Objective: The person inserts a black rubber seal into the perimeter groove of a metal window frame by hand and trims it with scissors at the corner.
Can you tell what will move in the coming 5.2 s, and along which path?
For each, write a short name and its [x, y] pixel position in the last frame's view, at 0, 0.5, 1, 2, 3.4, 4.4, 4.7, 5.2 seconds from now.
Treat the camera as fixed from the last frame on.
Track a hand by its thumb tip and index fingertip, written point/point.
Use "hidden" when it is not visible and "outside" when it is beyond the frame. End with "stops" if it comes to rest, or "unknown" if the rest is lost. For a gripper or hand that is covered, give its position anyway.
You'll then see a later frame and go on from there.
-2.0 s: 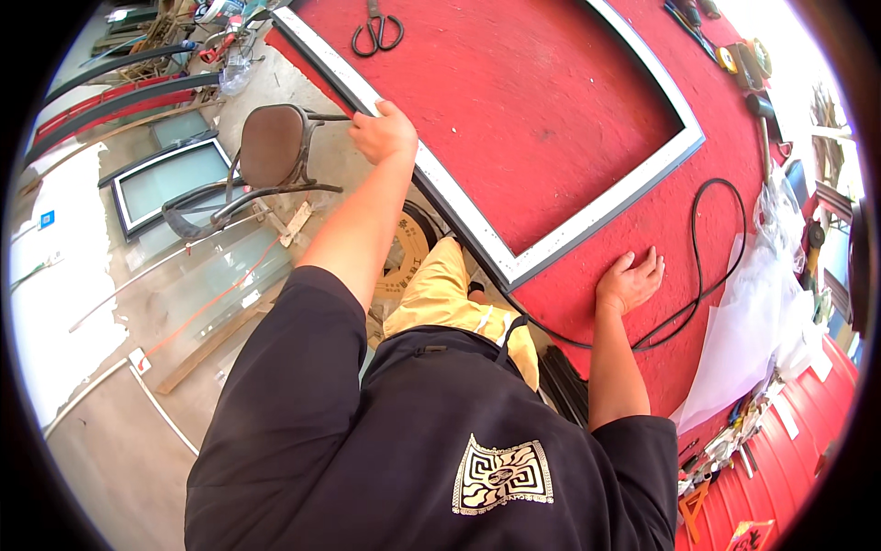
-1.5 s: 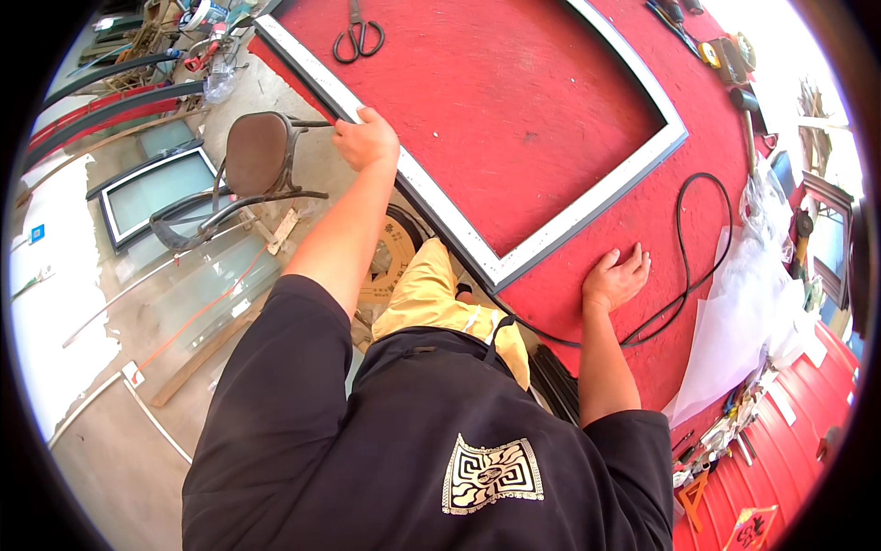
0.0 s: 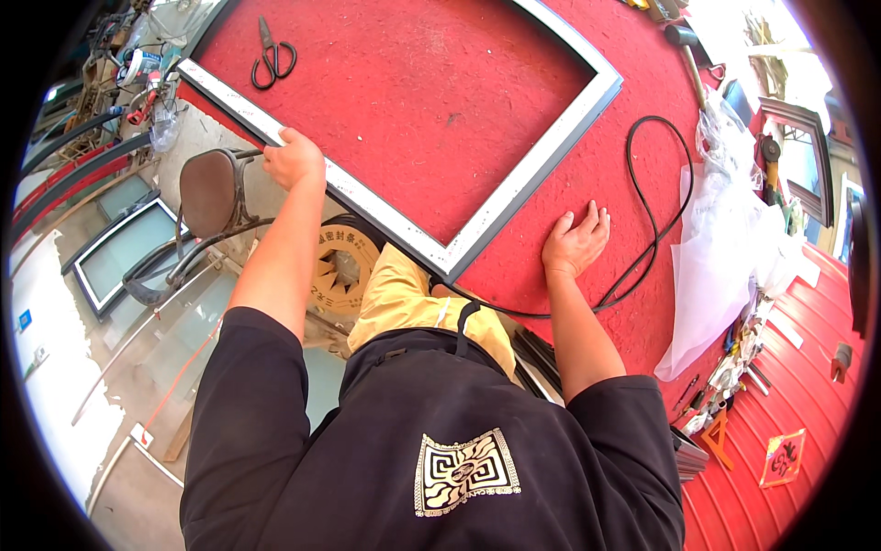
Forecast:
black-handled scissors: [270, 54] [270, 54] [270, 54] [270, 54] [397, 79] [459, 338] [484, 328] [528, 289]
left hand: [282, 127]/[269, 149] [282, 127]/[269, 149] [281, 127]/[269, 149] [287, 133]/[271, 145] [385, 89]/[381, 78] [456, 355]/[468, 339] [461, 310]/[465, 296] [462, 272]/[466, 270]

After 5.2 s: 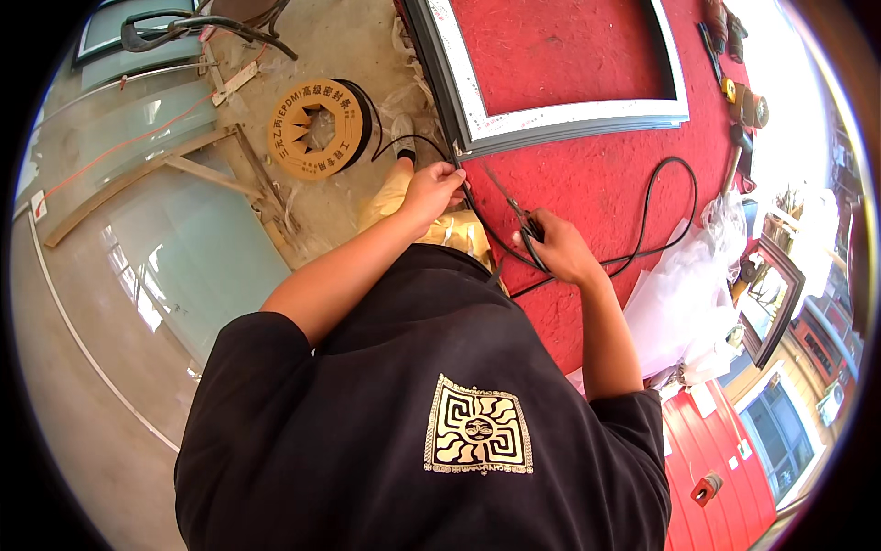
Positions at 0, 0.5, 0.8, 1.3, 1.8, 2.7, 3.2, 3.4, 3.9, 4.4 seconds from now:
left hand: [462, 168]/[463, 171] [460, 169]/[460, 171] [462, 169]/[460, 171] [462, 170]/[460, 170] [462, 170]/[460, 168] [464, 170]/[462, 169] [464, 170]/[460, 169] [465, 170]/[461, 169] [465, 170]/[461, 170] [443, 165]/[445, 159]

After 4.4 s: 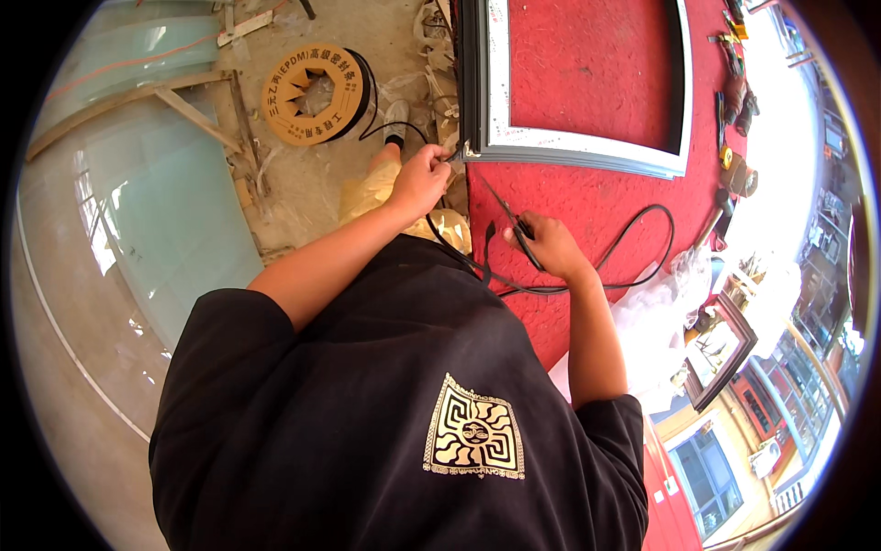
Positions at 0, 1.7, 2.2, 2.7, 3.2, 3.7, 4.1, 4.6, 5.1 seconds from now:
black-handled scissors: [513, 220] [498, 200] [498, 199] [498, 198] [497, 198] [507, 210] [548, 229] [559, 229] [559, 229]
black rubber seal strip: [606, 287] [553, 265] [553, 265] [553, 264] [553, 265] [554, 264] [544, 268] [567, 263] [568, 262]
left hand: [446, 161]/[447, 156] [439, 145]/[446, 143] [439, 144]/[447, 142] [439, 144]/[448, 142] [439, 143]/[448, 143] [439, 151]/[447, 147] [446, 162]/[450, 155] [455, 169]/[459, 162] [457, 163]/[459, 160]
right hand: [505, 230]/[529, 233] [498, 207]/[516, 224] [500, 202]/[517, 226] [502, 199]/[515, 227] [500, 203]/[515, 228] [501, 219]/[523, 231] [551, 246]/[564, 237] [474, 166]/[474, 169] [469, 161]/[468, 163]

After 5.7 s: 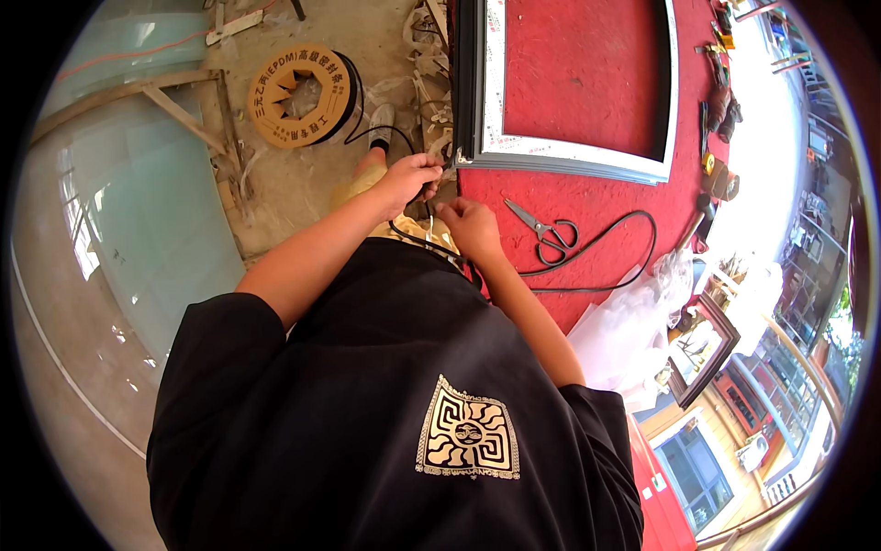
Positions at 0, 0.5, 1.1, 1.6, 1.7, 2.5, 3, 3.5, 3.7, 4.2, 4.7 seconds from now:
left hand: [440, 167]/[443, 165] [451, 170]/[449, 167] [454, 170]/[451, 164] [453, 157]/[448, 152] [454, 156]/[449, 153] [447, 152]/[446, 151] [457, 166]/[447, 153] [455, 165]/[444, 152] [458, 164]/[446, 152] [453, 160]/[449, 156] [454, 152]/[448, 154]
right hand: [444, 203]/[449, 208] [426, 216]/[426, 209] [477, 203]/[472, 197] [497, 177]/[498, 170] [495, 175]/[497, 168] [490, 166]/[492, 164] [489, 168]/[490, 164] [489, 169]/[493, 165] [489, 165]/[493, 163] [472, 159]/[491, 163] [465, 162]/[488, 167]

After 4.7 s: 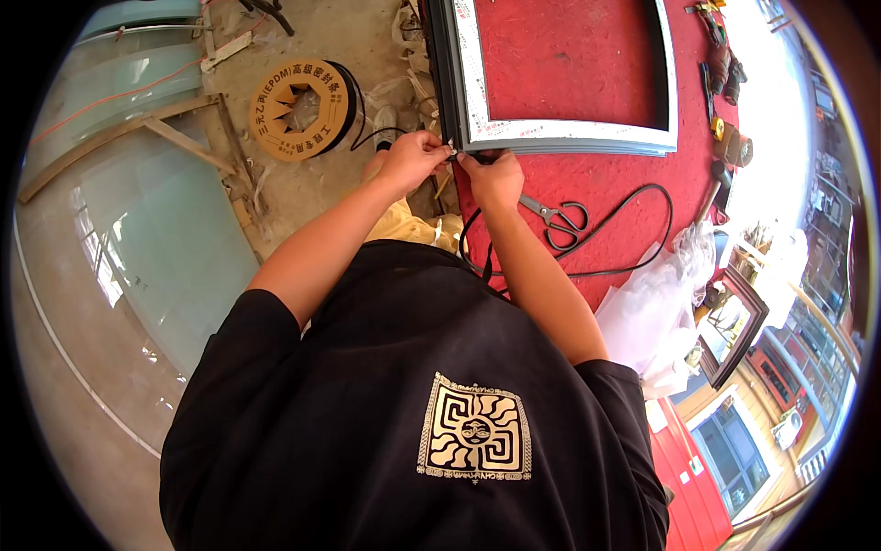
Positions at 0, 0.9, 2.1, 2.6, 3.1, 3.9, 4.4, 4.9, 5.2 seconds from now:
left hand: [449, 145]/[444, 148] [451, 154]/[438, 150] [461, 156]/[443, 149] [448, 144]/[445, 148] [446, 142]/[444, 148] [460, 158]/[443, 149] [461, 155]/[448, 149] [462, 156]/[446, 148] [446, 171]/[442, 154]
right hand: [460, 153]/[486, 156] [480, 154]/[491, 158] [484, 152]/[491, 153] [483, 153]/[490, 154] [483, 153]/[490, 155] [483, 150]/[489, 152] [481, 150]/[492, 151] [474, 149]/[497, 149] [471, 148]/[498, 146]

